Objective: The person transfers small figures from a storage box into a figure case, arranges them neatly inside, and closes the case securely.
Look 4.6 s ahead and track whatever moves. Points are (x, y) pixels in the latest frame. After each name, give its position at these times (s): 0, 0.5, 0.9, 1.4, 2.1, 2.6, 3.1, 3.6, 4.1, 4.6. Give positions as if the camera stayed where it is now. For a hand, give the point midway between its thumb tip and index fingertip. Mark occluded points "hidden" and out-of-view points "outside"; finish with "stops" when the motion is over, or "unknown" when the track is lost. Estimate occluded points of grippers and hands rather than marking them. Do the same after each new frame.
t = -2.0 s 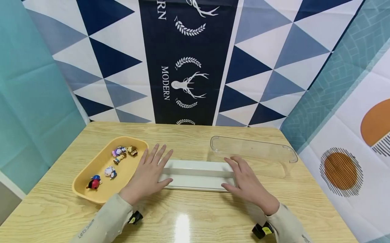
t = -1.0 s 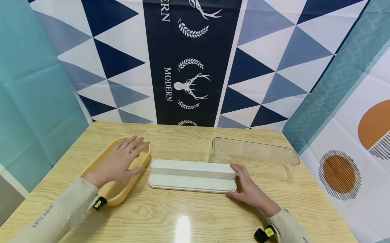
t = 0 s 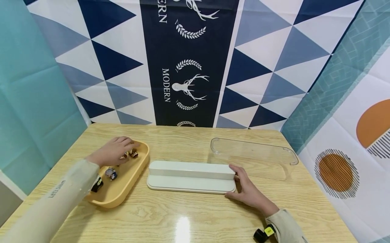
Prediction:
brown and gold figurine: (133, 153) (133, 153) (134, 154) (131, 154) (129, 139) (135, 133) (143, 134) (153, 139) (168, 144) (184, 150)
left hand: (140, 152) (141, 154) (143, 154) (139, 156) (135, 142) (142, 134) (149, 136) (159, 141) (174, 146) (190, 153)

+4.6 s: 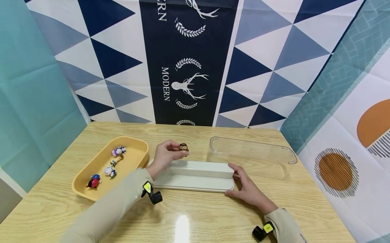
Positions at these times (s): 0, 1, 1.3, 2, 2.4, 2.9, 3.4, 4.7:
brown and gold figurine: (183, 148) (209, 165) (214, 172) (217, 180) (220, 182) (217, 180) stops
left hand: (190, 151) (215, 169) (221, 174) (226, 183) (227, 186) (223, 184) (221, 182) (196, 179)

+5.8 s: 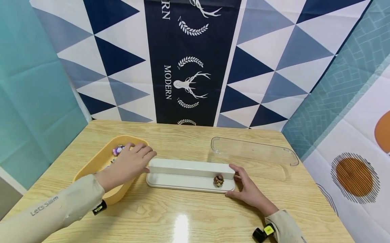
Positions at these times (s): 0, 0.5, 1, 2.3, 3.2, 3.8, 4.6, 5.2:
red and dark blue figurine: (95, 180) (95, 180) (95, 180) (95, 181) (101, 167) (116, 156) (136, 147) (147, 145)
left hand: (158, 164) (137, 163) (118, 170) (98, 184) (109, 170) (125, 160) (143, 149) (153, 145)

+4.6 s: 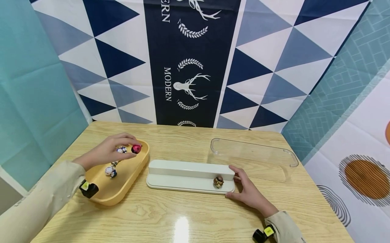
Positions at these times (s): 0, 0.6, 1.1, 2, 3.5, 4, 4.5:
red and dark blue figurine: (136, 148) (147, 147) (155, 150) (169, 154) (195, 170) (205, 177) (205, 179)
left hand: (143, 151) (153, 147) (160, 150) (175, 151) (200, 168) (211, 175) (213, 178)

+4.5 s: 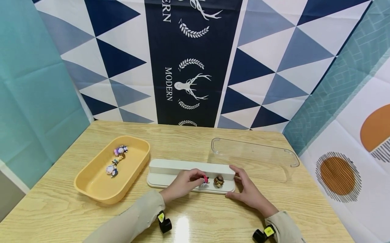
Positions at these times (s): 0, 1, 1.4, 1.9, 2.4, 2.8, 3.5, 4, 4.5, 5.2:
left hand: (212, 179) (211, 178) (212, 176) (213, 177) (206, 176) (193, 169) (170, 162) (158, 154) (146, 150) (133, 158)

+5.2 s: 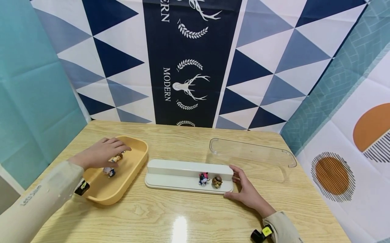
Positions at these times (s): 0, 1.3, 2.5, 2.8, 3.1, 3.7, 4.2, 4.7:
white and blue figurine: (109, 171) (110, 170) (117, 159) (121, 153) (126, 151) (138, 149) (147, 148) (156, 153)
left hand: (131, 158) (118, 173) (125, 160) (129, 156) (135, 154) (146, 149) (155, 148) (165, 152)

